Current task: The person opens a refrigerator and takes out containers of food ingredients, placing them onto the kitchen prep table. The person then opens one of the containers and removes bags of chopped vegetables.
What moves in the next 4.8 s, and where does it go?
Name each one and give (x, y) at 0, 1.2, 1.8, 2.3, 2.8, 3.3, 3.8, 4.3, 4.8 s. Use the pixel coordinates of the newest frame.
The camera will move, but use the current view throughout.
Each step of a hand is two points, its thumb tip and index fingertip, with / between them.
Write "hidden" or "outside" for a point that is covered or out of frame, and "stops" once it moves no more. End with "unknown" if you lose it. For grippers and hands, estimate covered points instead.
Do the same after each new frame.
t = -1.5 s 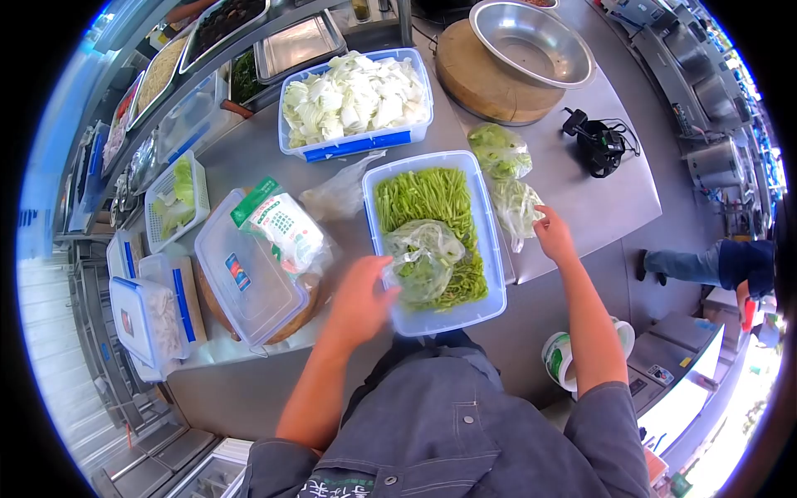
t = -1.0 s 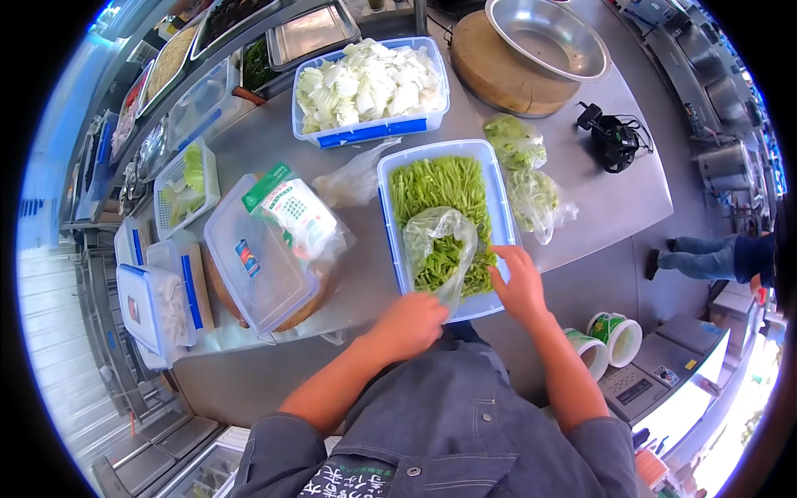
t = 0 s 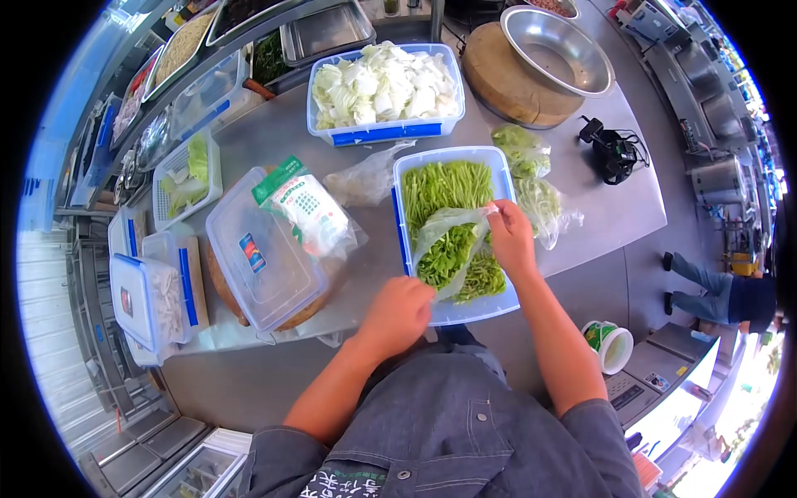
clear bag of chopped green stems: (447, 253) (649, 248) (607, 209) (607, 209) (607, 209) (607, 209) (609, 209) (610, 193) (613, 223)
clear bag for pale chopped vegetables: (543, 208) (543, 208) (557, 204) (576, 208) (601, 229) (602, 228) (599, 213) (623, 222) (595, 228)
left hand: (427, 304)/(430, 299) (564, 227)/(560, 213) (553, 209)/(550, 208) (612, 222)/(612, 221) (605, 237)/(609, 192) (617, 219)/(617, 204) (612, 185)/(615, 191) (637, 209)/(638, 216) (611, 213)/(609, 212)
right hand: (490, 211)/(487, 212) (691, 237)/(684, 220) (643, 243)/(643, 241) (580, 227)/(590, 204) (617, 217)/(615, 205) (621, 225)/(619, 214) (640, 226)/(641, 229) (649, 232)/(648, 231) (631, 245)/(634, 238)

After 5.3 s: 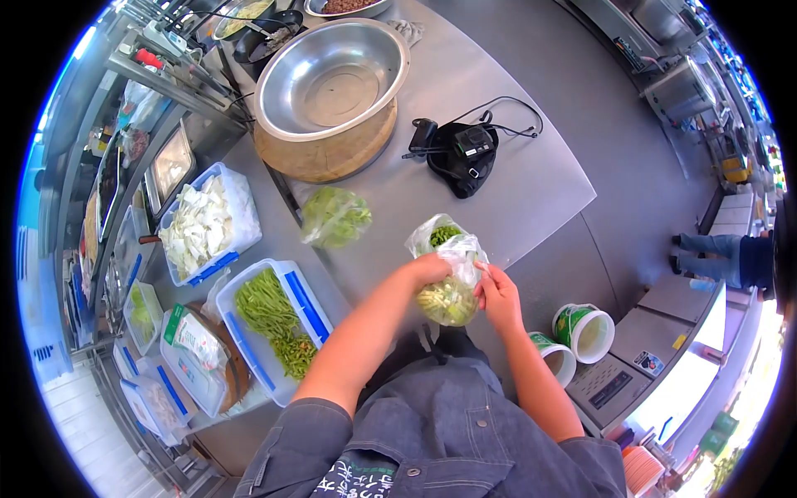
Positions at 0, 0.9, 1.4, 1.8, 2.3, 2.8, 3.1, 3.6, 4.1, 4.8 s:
clear bag of chopped green stems: (438, 239) (456, 241) (449, 249) (436, 249) (421, 238) (430, 234) (435, 239) (433, 245) stops
clear bag for pale chopped vegetables: (451, 289) (453, 273) (470, 261) (459, 258) (441, 251) (444, 248) (441, 249) (437, 253) (432, 253) (437, 246)
left hand: (452, 275)/(465, 267) (450, 251)/(446, 253) (428, 234)/(415, 210) (405, 231)/(409, 233) (431, 270)/(437, 251) (423, 248)/(424, 243) (407, 241)/(411, 233) (408, 252)/(406, 248) (402, 251)/(402, 249) (415, 251)/(414, 245)
right hand: (484, 274)/(476, 264) (451, 299)/(478, 264) (487, 265)/(488, 265) (472, 259)/(472, 256) (453, 258)/(457, 249) (467, 267)/(479, 251) (475, 270)/(492, 251) (449, 273)/(460, 266) (454, 271)/(459, 270) (461, 266)/(464, 265)

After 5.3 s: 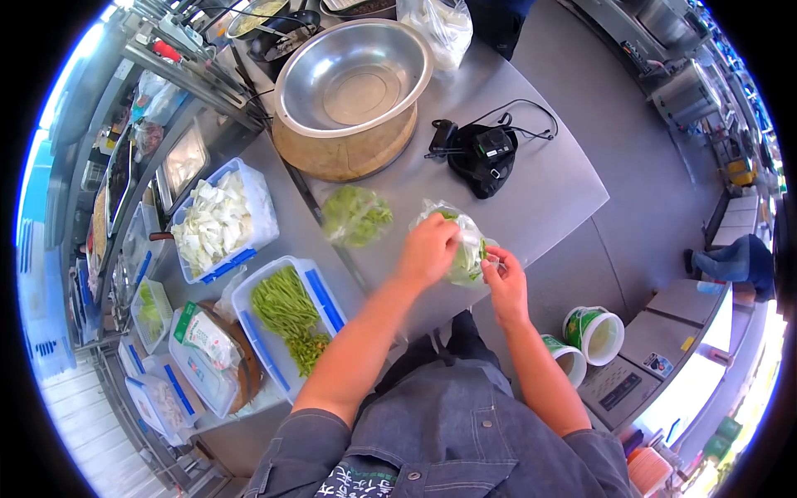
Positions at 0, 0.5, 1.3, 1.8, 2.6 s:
clear bag for pale chopped vegetables: (464, 238) (470, 238) (463, 222) (448, 213) (451, 209)
left hand: (453, 245)/(458, 235) (453, 235)/(456, 224) (430, 220)/(433, 210) (414, 223)/(413, 221) (432, 215)/(428, 213)

